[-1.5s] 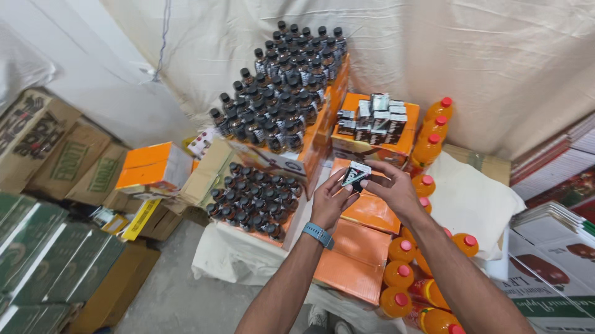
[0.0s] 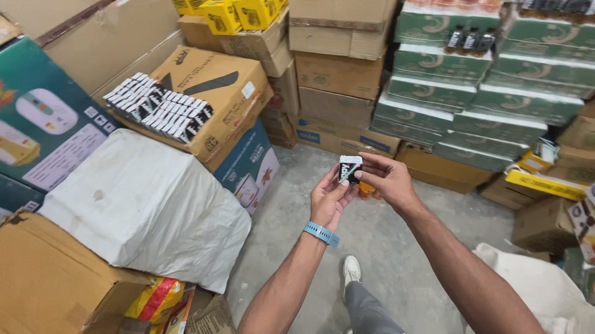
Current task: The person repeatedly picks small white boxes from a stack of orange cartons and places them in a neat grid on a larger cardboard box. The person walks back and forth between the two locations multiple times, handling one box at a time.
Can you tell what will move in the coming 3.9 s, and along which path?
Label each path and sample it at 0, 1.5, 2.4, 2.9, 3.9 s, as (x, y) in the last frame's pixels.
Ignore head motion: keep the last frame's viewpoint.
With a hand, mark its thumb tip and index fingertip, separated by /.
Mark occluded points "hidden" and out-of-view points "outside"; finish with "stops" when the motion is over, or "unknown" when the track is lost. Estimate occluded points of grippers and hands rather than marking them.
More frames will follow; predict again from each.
small black and white drink box: (350, 169) (170, 95) (159, 91) stops
left hand: (348, 182)/(339, 164) (172, 107)/(171, 108) (164, 93)/(165, 102) (159, 92)/(162, 97) (191, 91)/(192, 79)
right hand: (355, 176)/(360, 152) (175, 97)/(170, 85) (166, 93)/(160, 86) (170, 89)/(166, 84) (221, 85)/(221, 78)

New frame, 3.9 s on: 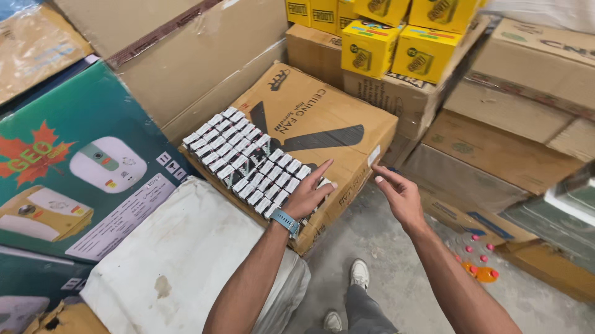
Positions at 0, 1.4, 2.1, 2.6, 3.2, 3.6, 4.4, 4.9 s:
left hand: (336, 186)/(333, 159) outside unknown
right hand: (377, 178)/(375, 165) outside unknown

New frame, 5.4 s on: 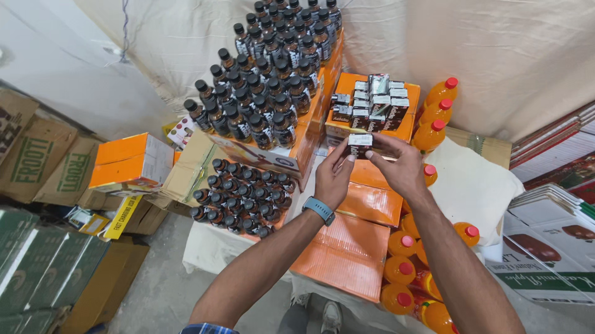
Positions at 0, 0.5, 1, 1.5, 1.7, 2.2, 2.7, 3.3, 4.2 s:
small black and white drink box: (360, 145) (296, 192) (141, 282) outside outside outside outside outside hidden
left hand: (351, 158)/(347, 137) (285, 202)/(280, 181) (142, 294)/(127, 276) outside outside outside outside outside unknown
right hand: (369, 156)/(372, 133) (306, 201)/(306, 175) (155, 286)/(147, 257) outside outside outside outside outside unknown

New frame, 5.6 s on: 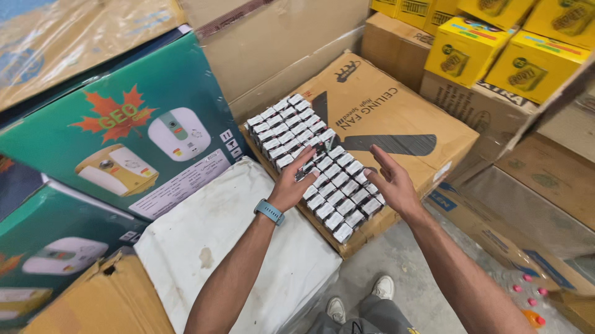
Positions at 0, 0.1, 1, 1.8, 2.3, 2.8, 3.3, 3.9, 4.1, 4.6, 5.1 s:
left hand: (316, 172)/(315, 149) (336, 178)/(337, 152) outside unknown
right hand: (364, 173)/(373, 145) (383, 184)/(394, 154) outside unknown

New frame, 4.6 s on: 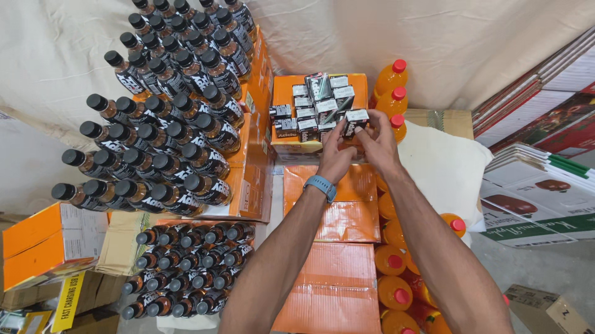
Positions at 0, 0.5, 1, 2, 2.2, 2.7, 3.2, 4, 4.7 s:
small black and white drink box: (356, 122) (347, 160) (217, 257) outside outside hidden hidden hidden hidden
left hand: (352, 155)/(344, 121) (344, 197)/(332, 149) (237, 308)/(201, 250) outside outside outside unknown
right hand: (353, 130)/(362, 108) (350, 176)/(355, 142) (233, 266)/(221, 231) outside outside unknown

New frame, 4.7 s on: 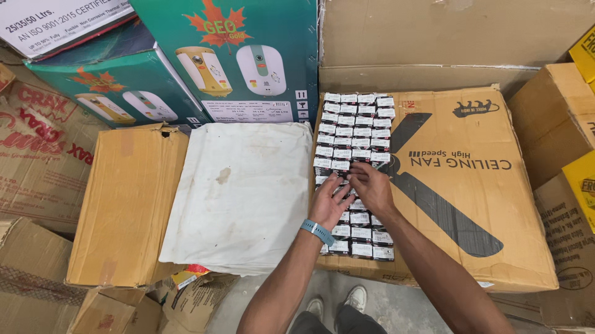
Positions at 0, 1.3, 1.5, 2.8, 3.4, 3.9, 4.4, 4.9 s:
left hand: (335, 178)/(336, 173) outside outside unknown
right hand: (350, 178)/(352, 163) outside outside unknown

